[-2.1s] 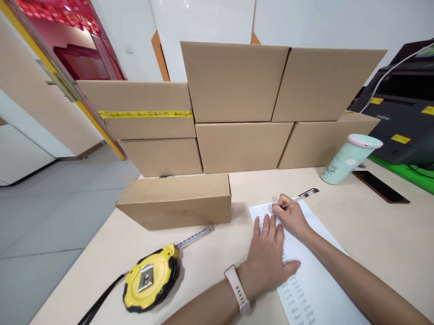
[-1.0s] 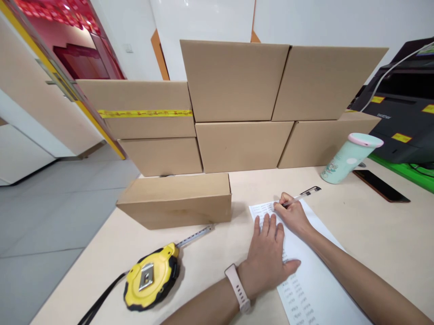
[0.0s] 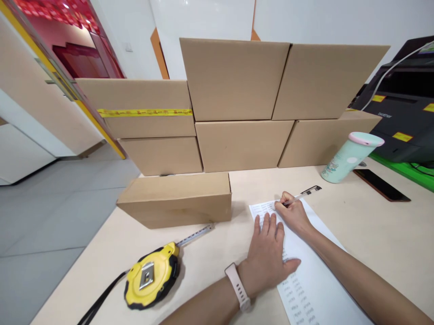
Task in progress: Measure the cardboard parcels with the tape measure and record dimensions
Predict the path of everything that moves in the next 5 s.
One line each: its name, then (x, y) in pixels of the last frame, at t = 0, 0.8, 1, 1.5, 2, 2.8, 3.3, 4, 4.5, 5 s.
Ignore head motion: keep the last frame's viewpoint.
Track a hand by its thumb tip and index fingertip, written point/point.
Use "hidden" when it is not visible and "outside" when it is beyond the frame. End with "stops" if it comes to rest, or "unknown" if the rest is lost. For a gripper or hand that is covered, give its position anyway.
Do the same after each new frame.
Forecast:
yellow and black tape measure: (153, 275) (153, 275) (153, 275) (153, 275) (153, 275) (157, 280) outside (103, 281) (76, 276) (79, 273)
small cardboard parcel with shipping label: (178, 199) (178, 199) (178, 199) (178, 199) (178, 199) (182, 214) (183, 280) (192, 272) stops
black and clear pen: (301, 195) (301, 194) (301, 194) (302, 194) (288, 216) (270, 214) stops
right hand: (277, 203)/(285, 207) (278, 203)/(286, 207) (278, 203)/(286, 207) (278, 203)/(286, 207) (281, 204)/(274, 199) (199, 207)/(200, 175) (238, 291)/(209, 301) (241, 250)/(235, 234) (238, 243)/(235, 236) (247, 242)/(236, 232)

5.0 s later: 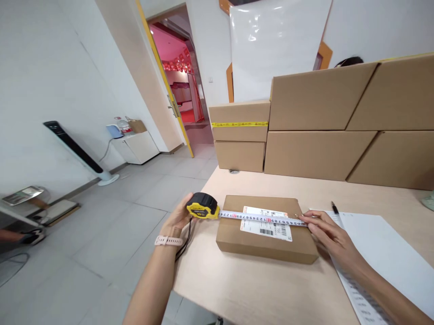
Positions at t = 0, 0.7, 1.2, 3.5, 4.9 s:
yellow and black tape measure: (203, 207) (203, 211) (203, 211) (282, 322) outside
left hand: (196, 192)/(200, 202) (195, 197)/(201, 198) (195, 197)/(200, 197) outside/(281, 284) outside/(251, 268)
right hand: (311, 226)/(299, 218) (311, 227)/(301, 222) (311, 227)/(301, 221) (264, 200)/(261, 201) (282, 189)/(273, 183)

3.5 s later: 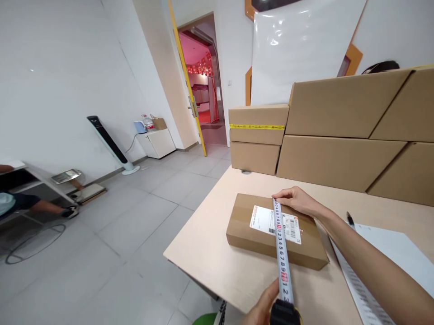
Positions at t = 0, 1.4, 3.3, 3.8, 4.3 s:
yellow and black tape measure: (285, 315) (256, 314) hidden (260, 305) (276, 308)
left hand: outside/(286, 280) (252, 317)/(258, 260) unknown
right hand: (275, 200)/(271, 201) (294, 190)/(286, 185) (350, 190)/(337, 193) (295, 177)/(292, 190) (292, 182)/(287, 194)

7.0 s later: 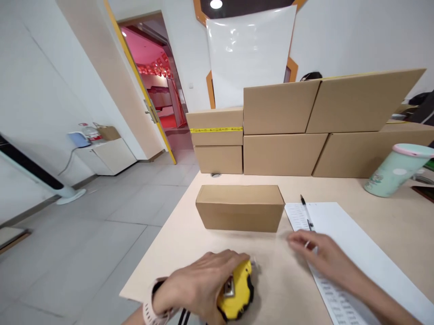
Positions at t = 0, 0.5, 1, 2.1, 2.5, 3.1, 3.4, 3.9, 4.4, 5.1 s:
yellow and black tape measure: (235, 291) (199, 254) (196, 249) stops
small cardboard parcel with shipping label: (240, 208) (240, 208) (240, 197) (248, 206) (243, 203) stops
black and clear pen: (307, 214) (307, 214) (307, 214) (307, 214) (306, 211) (329, 184) (319, 188) (330, 191) stops
left hand: outside/(252, 262) (183, 274)/(212, 236) (194, 191)/(209, 190) (222, 215)/(224, 205) (326, 291)/(315, 270) (350, 266)/(320, 227) (348, 268)/(318, 228) (350, 268)/(318, 229) (346, 269)/(317, 231) (348, 266)/(318, 230)
right hand: (290, 241)/(287, 247) (304, 218)/(301, 217) (292, 195)/(278, 193) (284, 210)/(278, 204) (304, 209)/(314, 211) (315, 185)/(322, 192) (306, 190)/(300, 193) (303, 202)/(314, 208) (304, 203)/(315, 209) (305, 205)/(314, 209)

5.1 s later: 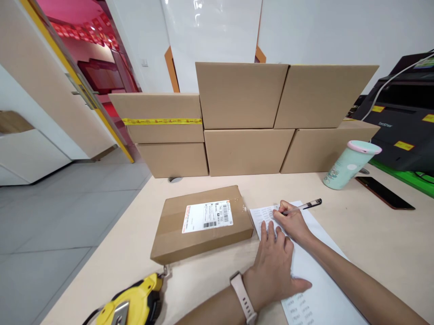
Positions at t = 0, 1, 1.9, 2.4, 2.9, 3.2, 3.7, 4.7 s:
yellow and black tape measure: (130, 305) (130, 305) (130, 305) (130, 305) (130, 305) (130, 305) (130, 305) (155, 299)
black and clear pen: (300, 208) (302, 207) (302, 206) (303, 206) (303, 206) (303, 206) (303, 206) (296, 272)
left hand: (319, 287)/(288, 240) (318, 287)/(287, 240) (320, 287)/(287, 239) (318, 288)/(288, 239) (319, 287)/(287, 239) (319, 287)/(287, 240) (319, 288)/(287, 240) outside/(152, 291)
right hand: (275, 211)/(284, 216) (276, 211)/(285, 215) (277, 210)/(285, 214) (278, 210)/(286, 214) (279, 210)/(287, 214) (278, 210)/(287, 214) (279, 210)/(287, 213) (288, 206)/(283, 195)

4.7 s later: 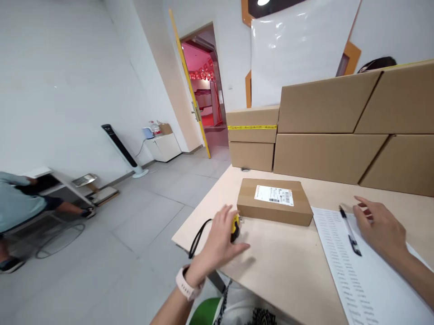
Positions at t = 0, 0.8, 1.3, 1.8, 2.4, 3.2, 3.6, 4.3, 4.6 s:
yellow and black tape measure: (234, 227) (252, 226) (233, 187) (217, 185) (215, 189) stops
left hand: (248, 246)/(241, 213) (254, 230)/(253, 213) (234, 176)/(236, 183) (217, 175)/(217, 182) (213, 177)/(215, 185) stops
right hand: (358, 207)/(354, 197) (271, 223)/(274, 225) (309, 185)/(312, 185) (304, 189)/(308, 192) (298, 191)/(302, 194) stops

